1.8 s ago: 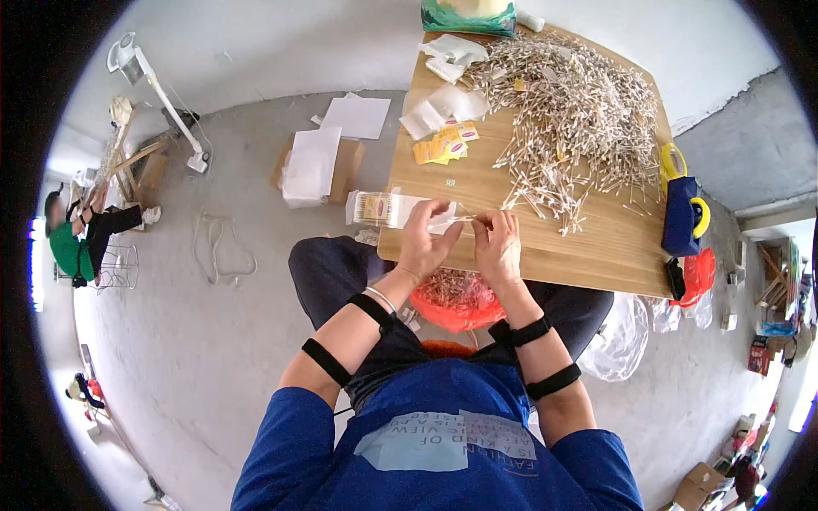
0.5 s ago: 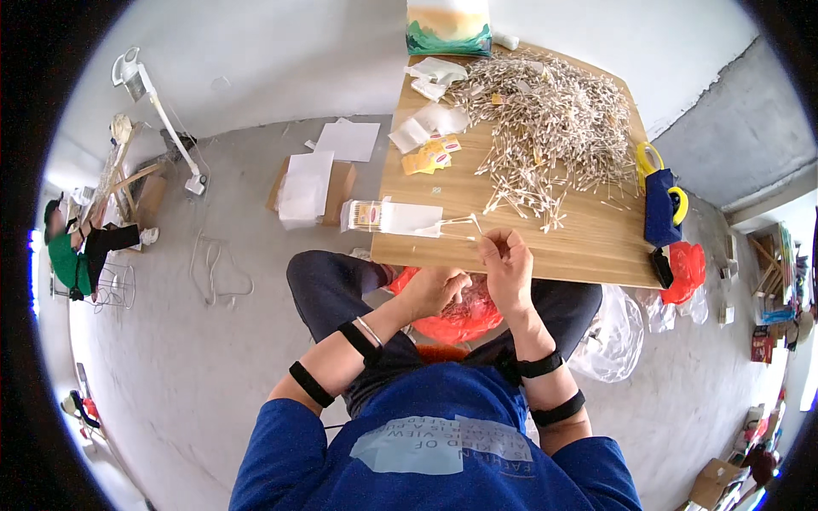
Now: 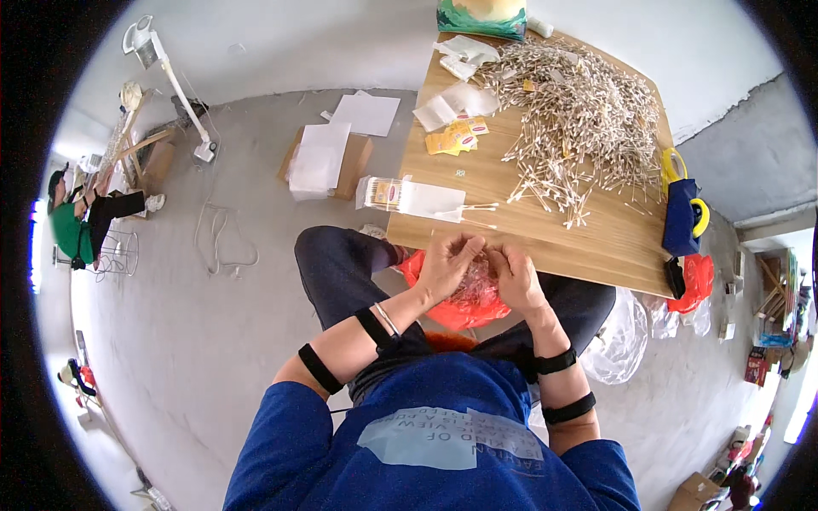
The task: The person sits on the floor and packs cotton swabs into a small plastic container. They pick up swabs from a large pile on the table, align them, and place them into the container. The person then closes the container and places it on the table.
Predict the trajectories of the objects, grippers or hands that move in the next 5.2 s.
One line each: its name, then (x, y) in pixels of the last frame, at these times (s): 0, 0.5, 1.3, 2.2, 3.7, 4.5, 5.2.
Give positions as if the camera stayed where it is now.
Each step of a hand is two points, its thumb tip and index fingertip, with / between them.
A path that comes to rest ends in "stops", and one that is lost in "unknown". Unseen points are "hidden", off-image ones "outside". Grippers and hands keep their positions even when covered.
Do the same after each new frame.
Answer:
single cotton swab: (486, 248) (465, 257) hidden hidden hidden hidden hidden
left hand: (481, 242)/(484, 245) (461, 253)/(459, 264) (461, 229)/(460, 195) (476, 232)/(475, 221) (464, 212)/(473, 209) (443, 219)/(438, 187) (447, 218)/(442, 189)
right hand: (492, 255)/(491, 254) (469, 263)/(473, 263) (483, 227)/(492, 205) (492, 212)/(493, 205) (518, 207)/(519, 201) (492, 219)/(492, 212) (482, 213)/(484, 209)

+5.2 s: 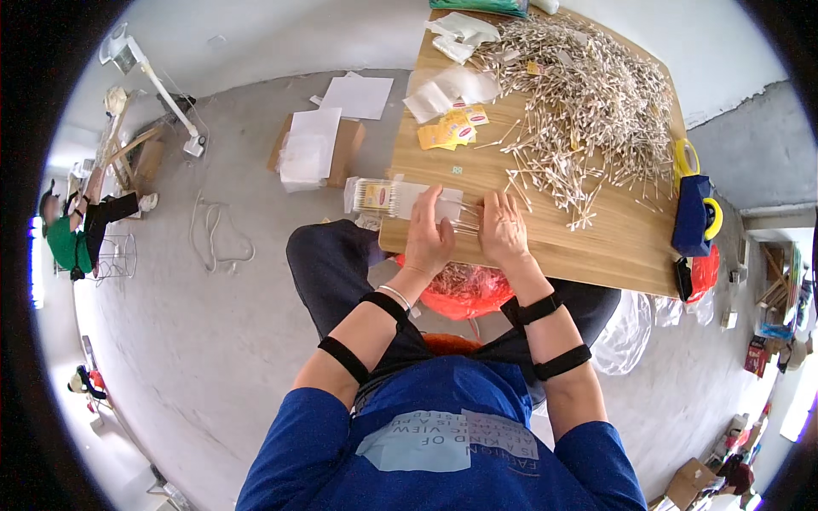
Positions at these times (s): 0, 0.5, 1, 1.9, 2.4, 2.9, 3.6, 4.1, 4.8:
small bunch of cotton swabs: (464, 218) (478, 226) (478, 228) (469, 220) (479, 224) stops
left hand: (444, 218)/(437, 187) (470, 223)/(465, 195) (472, 225)/(468, 210) (471, 224)/(458, 191) (469, 222)/(465, 201) (471, 223)/(468, 207) stops
right hand: (482, 211)/(484, 206) (501, 253)/(506, 240) (496, 201)/(504, 194) (481, 224)/(476, 208) (518, 240)/(518, 217) (520, 198)/(526, 181) (526, 186)/(528, 177) (503, 206)/(505, 191) (518, 203)/(518, 186)

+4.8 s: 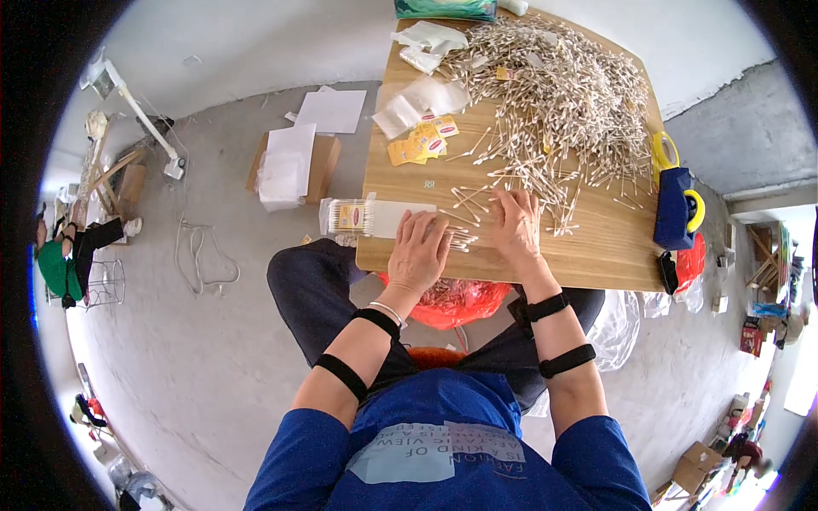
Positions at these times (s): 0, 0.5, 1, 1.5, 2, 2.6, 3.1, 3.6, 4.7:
right hand: (494, 211)/(494, 195) (458, 221)/(456, 216) (463, 216)/(463, 209) (464, 212)/(467, 208) (465, 213)/(469, 208) (463, 223)/(467, 217) (464, 216)/(470, 215) (451, 240)/(460, 235) (472, 256)/(476, 253)

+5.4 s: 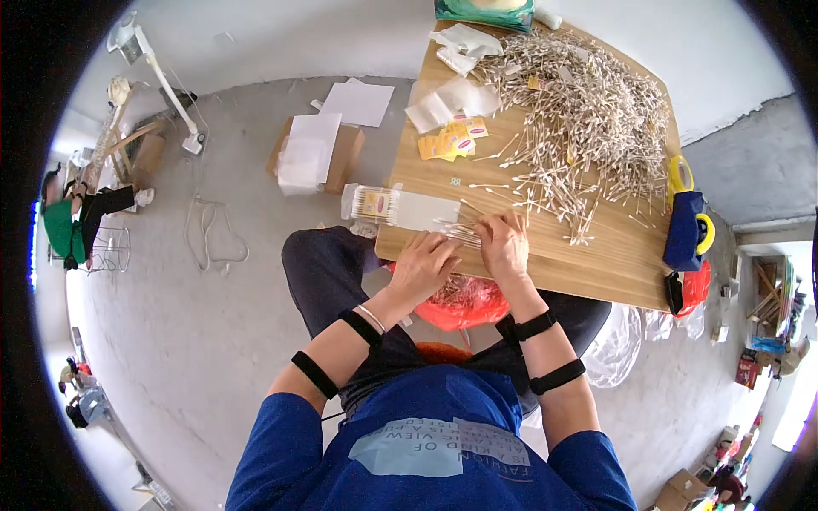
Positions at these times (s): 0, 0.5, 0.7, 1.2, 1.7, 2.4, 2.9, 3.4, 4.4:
left hand: (458, 262)/(456, 246) (464, 243)/(466, 215) (464, 244)/(468, 217) (463, 244)/(467, 224) (462, 244)/(466, 225) (462, 242)/(473, 232) stops
right hand: (480, 228)/(482, 222) (485, 226)/(485, 217) (490, 222)/(490, 212) (505, 210)/(506, 197) (500, 214)/(497, 194) (503, 245)/(492, 223) (485, 294)/(489, 288) (506, 198)/(512, 194) (515, 212)/(519, 207)

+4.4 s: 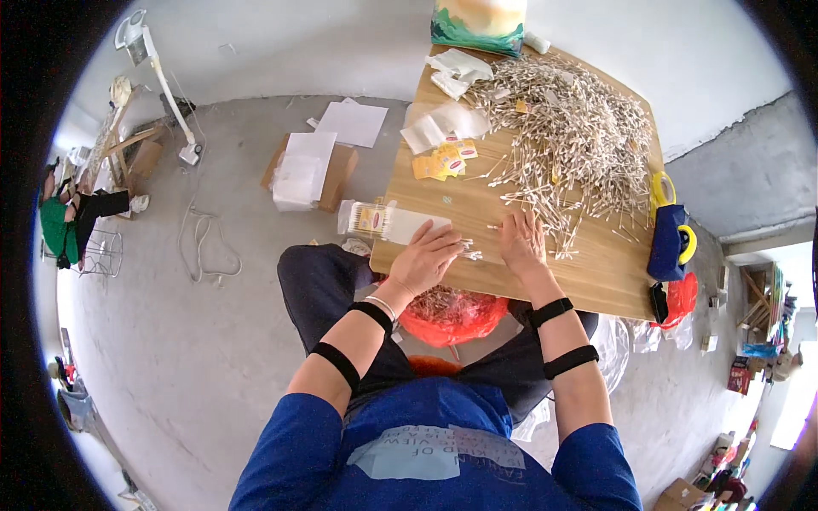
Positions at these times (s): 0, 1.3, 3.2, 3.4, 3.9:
small bunch of cotton swabs: (464, 249) (459, 244) (451, 235) stops
left hand: (456, 256)/(461, 247) (443, 245)/(452, 221) (424, 221)/(426, 201) (430, 225)/(432, 205) (426, 216)/(431, 198)
right hand: (503, 229)/(506, 224) (473, 291)/(474, 274) (455, 262)/(486, 219) (447, 258)/(479, 218) (468, 235)/(481, 204)

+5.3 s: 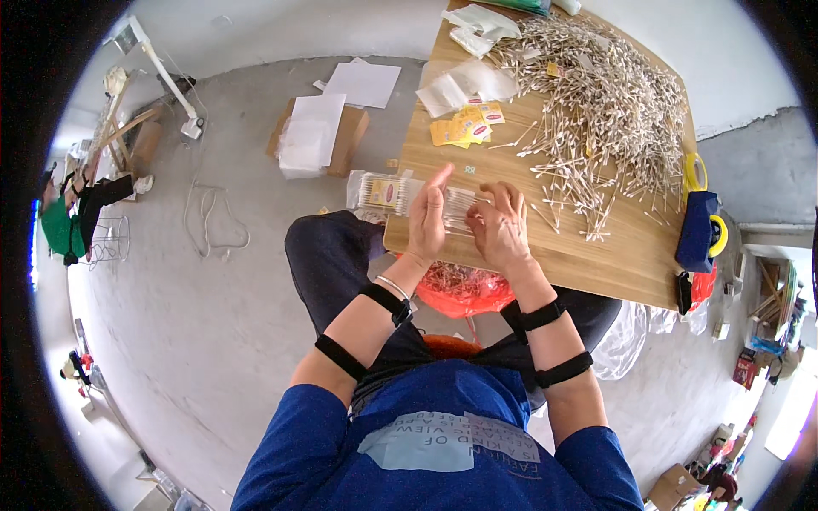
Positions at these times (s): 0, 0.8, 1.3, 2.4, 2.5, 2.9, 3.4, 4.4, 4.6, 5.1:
single cotton swab: hidden (478, 197) (494, 223) (488, 256) (474, 258) (466, 233) (457, 232) (457, 237) (453, 230) hidden
left hand: (432, 188)/(448, 166) (466, 197)/(458, 182) (495, 212)/(494, 210) (483, 237)/(498, 230) (472, 240)/(484, 243) (451, 274)/(446, 277) (438, 240)/(434, 230) (440, 241)/(432, 234) (440, 240)/(432, 235) (452, 237)/(445, 223)
right hand: (473, 222)/(473, 214) (492, 211)/(498, 208) (499, 235)/(504, 232) (490, 259)/(482, 260) (479, 267)/(473, 265) (480, 242)/(481, 237) (477, 243)/(479, 238) (474, 246)/(477, 242) (469, 238)/(473, 232) (504, 249)/(494, 221)

